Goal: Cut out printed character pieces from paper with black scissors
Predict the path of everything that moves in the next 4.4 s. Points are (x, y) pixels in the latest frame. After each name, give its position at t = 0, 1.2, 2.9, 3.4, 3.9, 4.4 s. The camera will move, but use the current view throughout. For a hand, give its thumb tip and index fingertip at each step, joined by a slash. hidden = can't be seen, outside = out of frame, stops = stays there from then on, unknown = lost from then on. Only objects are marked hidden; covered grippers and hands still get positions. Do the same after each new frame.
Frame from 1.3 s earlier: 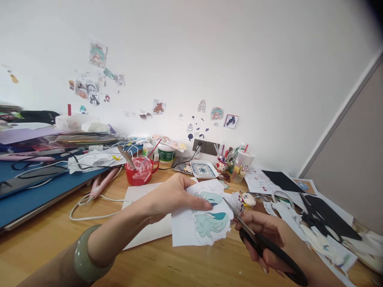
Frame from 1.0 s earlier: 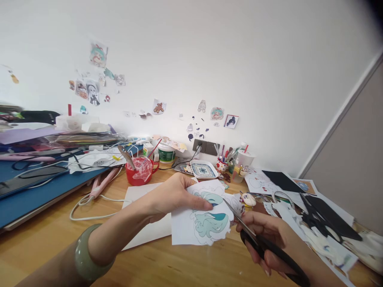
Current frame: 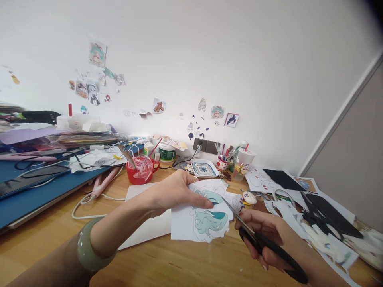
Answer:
black-handled scissors: (254, 237) (249, 231) hidden (249, 212) (250, 214) (254, 219)
paper printed with teal character hair: (202, 214) (210, 233) hidden (219, 195) (218, 200) (217, 216)
left hand: (215, 207)/(216, 203) (227, 206)/(226, 207) unknown
right hand: (249, 258)/(239, 235) (259, 244)/(235, 230) unknown

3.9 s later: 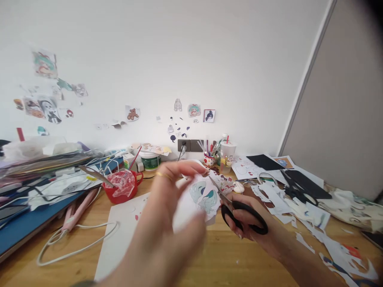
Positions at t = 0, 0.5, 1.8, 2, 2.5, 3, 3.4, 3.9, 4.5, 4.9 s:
black-handled scissors: (231, 206) (233, 211) (234, 218) (234, 219) (234, 219) (235, 220) (235, 219) (234, 220) (235, 220) (237, 222)
paper printed with teal character hair: (199, 200) (198, 218) (207, 229) (206, 229) (206, 230) (206, 232) (205, 232) (200, 236) (201, 237) (200, 239)
left hand: (191, 184)/(186, 165) (210, 190)/(210, 194) (211, 198)/(207, 202) (212, 197)/(206, 200) (211, 197)/(207, 200) (212, 198)/(205, 200) (211, 200)/(206, 203) (208, 196)/(208, 205) stops
right hand: (227, 210)/(227, 213) (235, 218)/(225, 216) (221, 229)/(222, 222) (223, 228)/(223, 221) (224, 229)/(222, 221) (223, 232)/(224, 222) (226, 230)/(225, 221) (224, 231)/(222, 218) stops

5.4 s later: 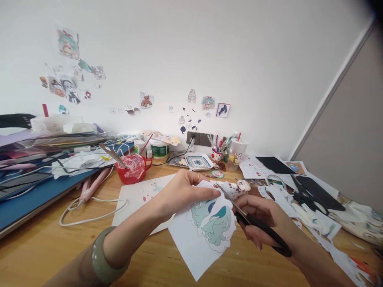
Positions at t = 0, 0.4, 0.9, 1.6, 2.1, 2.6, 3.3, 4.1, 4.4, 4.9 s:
black-handled scissors: (249, 218) (251, 217) (252, 206) (250, 208) (249, 207) (247, 207) (247, 207) (247, 197) (236, 207) (242, 207)
paper printed with teal character hair: (205, 226) (213, 218) (210, 195) (210, 196) (209, 192) (207, 191) (204, 186) (218, 172) (204, 179) (206, 182)
left hand: (221, 193)/(217, 198) (222, 201)/(221, 199) (212, 186)/(212, 182) (213, 184)/(211, 182) (211, 183)/(207, 180) (210, 182)/(205, 180) (206, 178)/(196, 170) (215, 187)/(222, 180) (210, 182)/(208, 170) (212, 186)/(210, 171)
right hand: (238, 229)/(233, 214) (238, 229)/(235, 215) (242, 214)/(240, 205) (240, 214)/(237, 206) (241, 215)/(230, 204) (241, 217)/(231, 205) (238, 216)/(230, 206) (238, 197)/(235, 189) (224, 208)/(225, 199) (240, 209)/(228, 201)

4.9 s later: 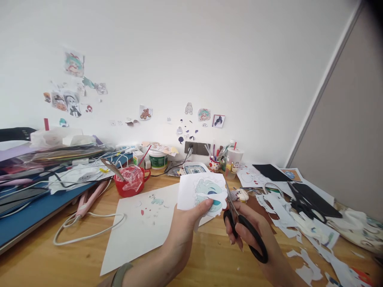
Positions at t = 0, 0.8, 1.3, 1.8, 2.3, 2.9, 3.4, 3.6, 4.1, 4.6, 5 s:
black-handled scissors: (237, 218) (239, 216) (244, 218) (245, 219) (246, 220) (245, 221) (244, 220) (245, 221) (244, 223) stops
paper printed with teal character hair: (203, 194) (203, 193) (204, 190) (203, 188) (205, 185) (205, 186) (204, 184) stops
left hand: (209, 197)/(207, 182) (210, 197)/(207, 181) (211, 196)/(209, 182) (211, 196)/(212, 185) (208, 192)/(211, 188) (209, 191)/(212, 187) (207, 191)/(211, 189) stops
right hand: (235, 220)/(225, 212) (229, 221)/(228, 212) (235, 225)/(231, 214) (238, 230)/(231, 218) (238, 231)/(231, 219) (239, 234)/(231, 220) (235, 230)/(229, 220) (238, 229)/(229, 220) (236, 232)/(229, 222) stops

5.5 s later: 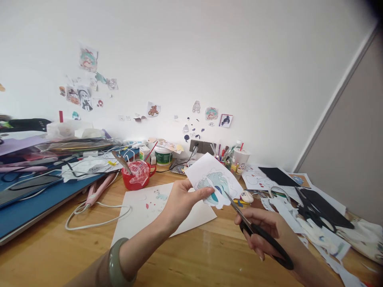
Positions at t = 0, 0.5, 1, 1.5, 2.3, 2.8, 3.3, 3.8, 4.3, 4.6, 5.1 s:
black-handled scissors: (250, 226) (247, 227) (243, 227) (245, 225) (245, 227) (246, 228) (246, 230) (246, 233) (245, 231) (244, 229) (243, 229)
right hand: (241, 236)/(235, 224) (239, 242)/(233, 228) (239, 234)/(231, 227) (235, 229)/(228, 226) (236, 239)/(230, 226) (241, 241)/(232, 229) (240, 245)/(232, 231) (243, 250)/(232, 233) (242, 240)/(231, 231) (243, 236)/(227, 226) (242, 239)/(227, 226)

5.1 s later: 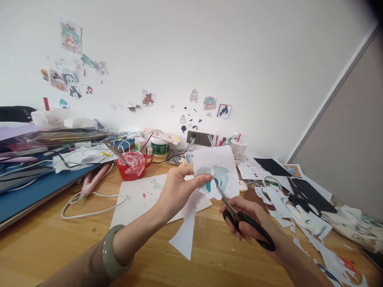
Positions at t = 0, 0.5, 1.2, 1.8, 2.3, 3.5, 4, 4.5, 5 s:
black-handled scissors: (237, 215) (237, 215) (238, 212) (243, 208) (243, 209) (244, 214) (249, 215) (250, 210) (252, 214)
paper printed with teal character hair: (215, 173) (214, 172) (213, 171) (209, 175) (207, 187) (213, 222) (222, 225) (220, 221) (222, 221)
left hand: (211, 176)/(210, 182) (210, 176)/(209, 179) (211, 177)/(210, 179) (213, 185)/(213, 183) (191, 180)/(199, 176) (227, 197)/(226, 203) (231, 197)/(231, 203) (224, 189)/(222, 191) (224, 185)/(218, 191)
right hand: (236, 224)/(222, 213) (235, 221)/(222, 211) (234, 216)/(221, 209) (248, 212)/(225, 208) (242, 212)/(229, 211) (243, 221)/(226, 219) (244, 220)/(225, 210) (247, 214)/(229, 212) (242, 225)/(238, 227)

